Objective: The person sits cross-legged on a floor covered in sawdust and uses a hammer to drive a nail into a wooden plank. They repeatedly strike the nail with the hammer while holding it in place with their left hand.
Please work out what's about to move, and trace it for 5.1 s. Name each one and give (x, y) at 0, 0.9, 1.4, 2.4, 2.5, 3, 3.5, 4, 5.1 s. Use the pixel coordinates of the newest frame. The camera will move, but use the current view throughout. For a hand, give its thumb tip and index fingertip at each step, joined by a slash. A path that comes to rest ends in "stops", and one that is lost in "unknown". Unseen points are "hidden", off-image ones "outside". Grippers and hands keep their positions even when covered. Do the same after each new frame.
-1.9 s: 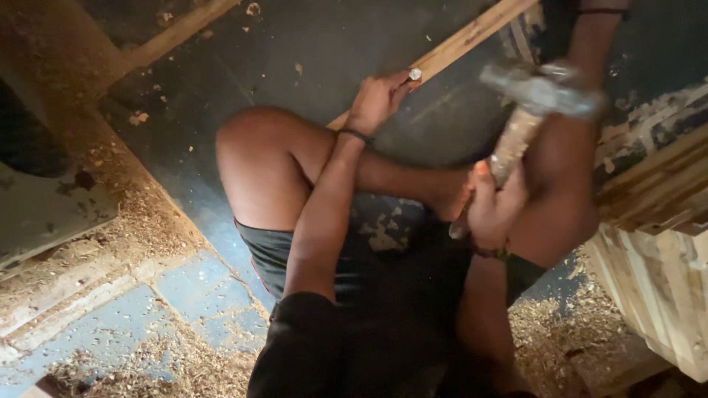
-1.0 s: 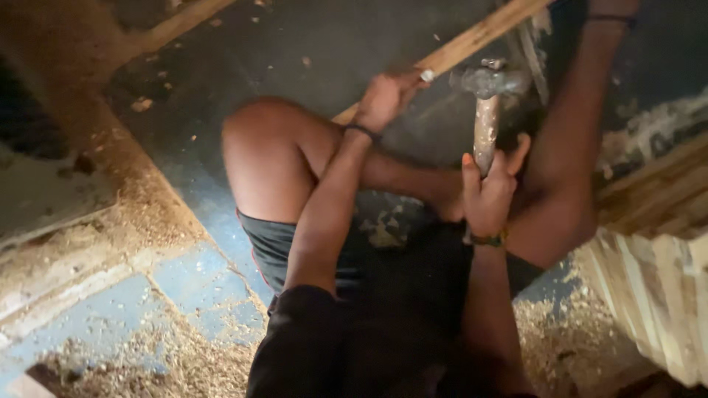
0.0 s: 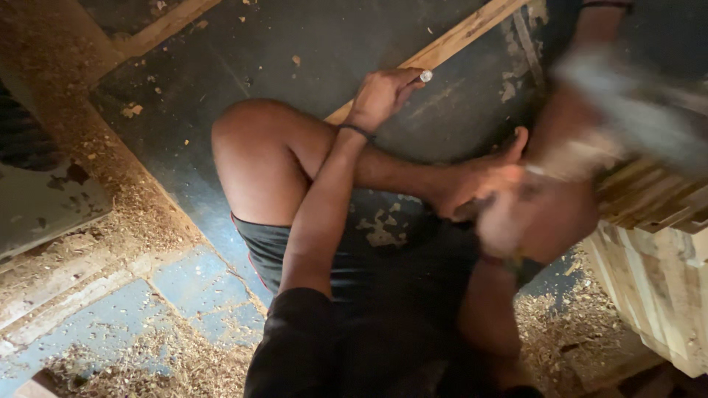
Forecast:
hammer with wooden handle: (581, 153) (485, 190) (487, 222) (468, 227) (467, 223) (463, 215) (532, 193) (511, 178) (509, 159)
nail-like metal chisel: (423, 77) (393, 68) (406, 69) (435, 72) (429, 62) (446, 83) (441, 78) (457, 77) (456, 88)
long narrow wooden plank: (470, 30) (511, 24) (499, 43) (506, 59) stops
left hand: (415, 84)/(423, 72) (396, 83)/(388, 70) (393, 103)/(385, 71) (435, 81)/(432, 71) (433, 72)/(430, 67) (449, 91)/(450, 82) (447, 87)/(447, 82) (460, 87)/(460, 75) (456, 94)/(458, 85)
right hand: (508, 167)/(521, 161) (469, 204)/(468, 208) (468, 240)/(466, 241) (452, 237)/(450, 236) (454, 232)/(453, 235) (447, 227)/(447, 232) (484, 218)/(494, 215) (466, 206)/(478, 203) (477, 188)/(491, 176)

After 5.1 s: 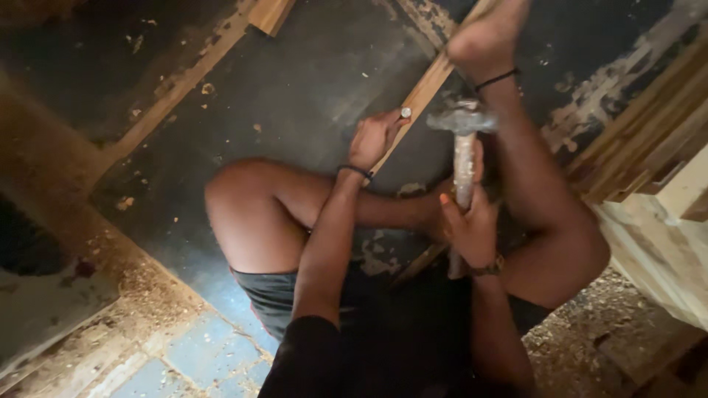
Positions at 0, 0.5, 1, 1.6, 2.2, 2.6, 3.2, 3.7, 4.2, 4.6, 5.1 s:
hammer with wooden handle: (465, 163) (573, 178) (438, 155) (539, 180) (442, 159) (478, 167) (595, 193) (479, 166) (569, 179) (453, 146) (496, 153)
right hand: (444, 195)/(455, 181) (496, 195)/(507, 191) (443, 187)/(466, 162) (483, 198)/(497, 194) (443, 188)/(463, 160) (452, 194)/(461, 189) (509, 189)/(530, 180) (456, 196)/(462, 192) (493, 194)/(504, 191) (450, 178)/(474, 150) (462, 185)/(472, 182)

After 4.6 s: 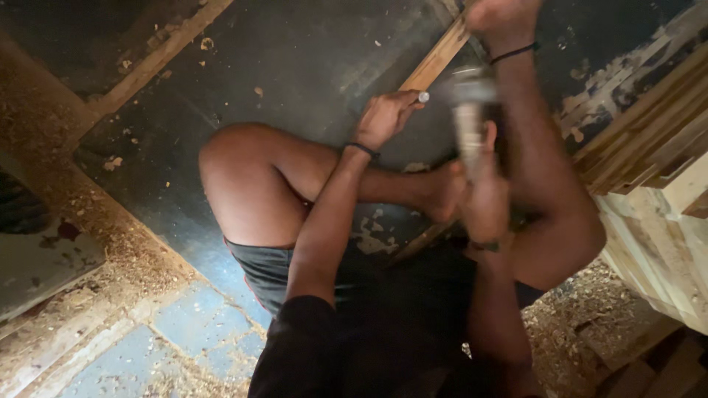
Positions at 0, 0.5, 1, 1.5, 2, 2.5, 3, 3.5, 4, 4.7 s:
hammer with wooden handle: (470, 133) (515, 144) (650, 210) (455, 139) (595, 174) (452, 121) (498, 148) (575, 165) (449, 167) (503, 171)
nail-like metal chisel: (420, 98) (410, 92) (414, 93) (408, 88) (408, 92) (407, 89) (402, 86) (405, 88) (404, 86) (390, 102)
left hand: (415, 105)/(418, 95) (414, 98)/(412, 90) (414, 100)/(411, 93) (410, 100)/(410, 92) (408, 98)/(409, 88) (408, 98)/(407, 88) (406, 90)/(405, 82) (405, 95)/(406, 86) (405, 97)/(406, 85) (393, 117)/(391, 108)
right hand: (463, 165)/(491, 138) (475, 174)/(485, 172) (576, 191)/(583, 188) (440, 174)/(455, 166) (519, 179)/(532, 175) (450, 155)/(463, 146) (464, 175)/(472, 175) (496, 172)/(506, 169) (435, 193)/(440, 190) (465, 211)/(468, 202)

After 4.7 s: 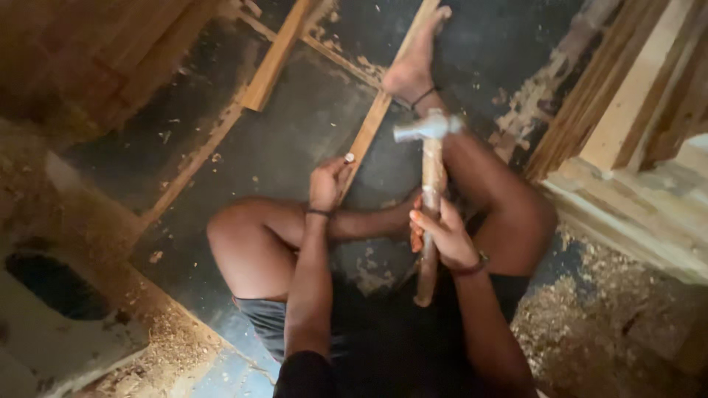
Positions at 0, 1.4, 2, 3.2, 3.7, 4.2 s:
hammer with wooden handle: (431, 182) (409, 214) (431, 199) (443, 161) (512, 183) (410, 166)
nail-like metal chisel: (348, 159) (348, 143) (358, 148) (360, 144) (365, 151) (365, 154)
left hand: (353, 169)/(351, 164) (351, 151)/(352, 147) (360, 152)/(361, 149) (363, 152)/(365, 147) (364, 158)/(366, 153) (365, 159)/(366, 157)
right hand: (412, 219)/(416, 213) (397, 247)/(405, 248) (411, 233)/(418, 235) (419, 212)/(431, 206) (450, 187)/(464, 182) (413, 209)/(427, 202)

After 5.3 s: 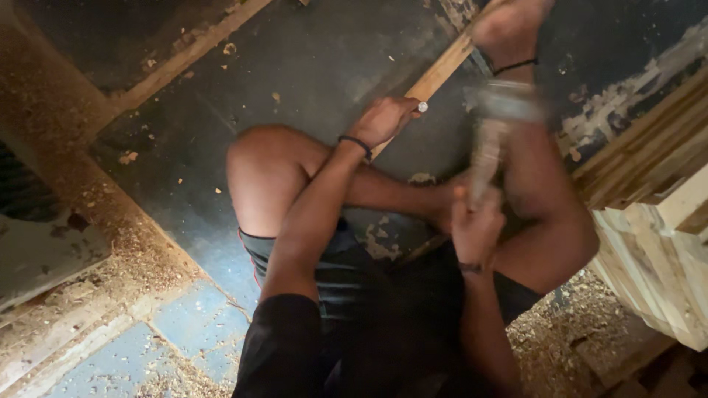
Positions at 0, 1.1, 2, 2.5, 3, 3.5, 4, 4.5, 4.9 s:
hammer with wooden handle: (488, 149) (622, 202) (617, 198) (455, 146) (498, 154) (621, 213) (460, 146) (584, 182) (587, 184)
nail-like metal chisel: (419, 107) (424, 108) (424, 108) (420, 106) (407, 90) (412, 98) (413, 108) stops
left hand: (412, 113)/(416, 110) (418, 112)/(420, 111) (418, 112)/(421, 108) (413, 111)/(420, 107) (410, 101)/(408, 94) (411, 107)/(411, 101) stops
right hand: (462, 187)/(476, 192) (514, 206)/(537, 201) (517, 211)/(529, 209) (458, 194)/(475, 191) (457, 206)/(468, 210) (523, 208)/(529, 208) (447, 194)/(465, 182) (488, 212)/(499, 206) (493, 198)/(510, 192)

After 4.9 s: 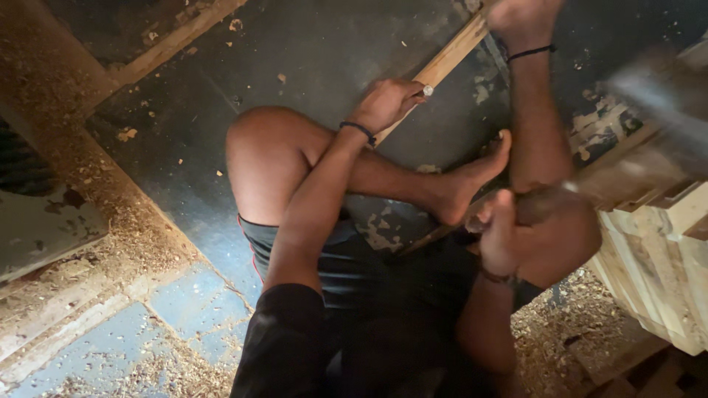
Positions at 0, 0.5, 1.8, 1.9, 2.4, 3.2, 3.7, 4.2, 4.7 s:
hammer with wooden handle: (603, 182) (487, 151) (504, 153) (533, 168) (640, 233) (532, 176) (642, 253) (507, 146) (621, 209)
right hand: (503, 192)/(521, 187) (460, 194)/(471, 198) (467, 199)/(475, 202) (479, 205)/(486, 203) (558, 217)/(562, 210) (475, 213)/(481, 212) (569, 226)/(586, 215) (466, 198)/(474, 203) (535, 217)/(540, 215)

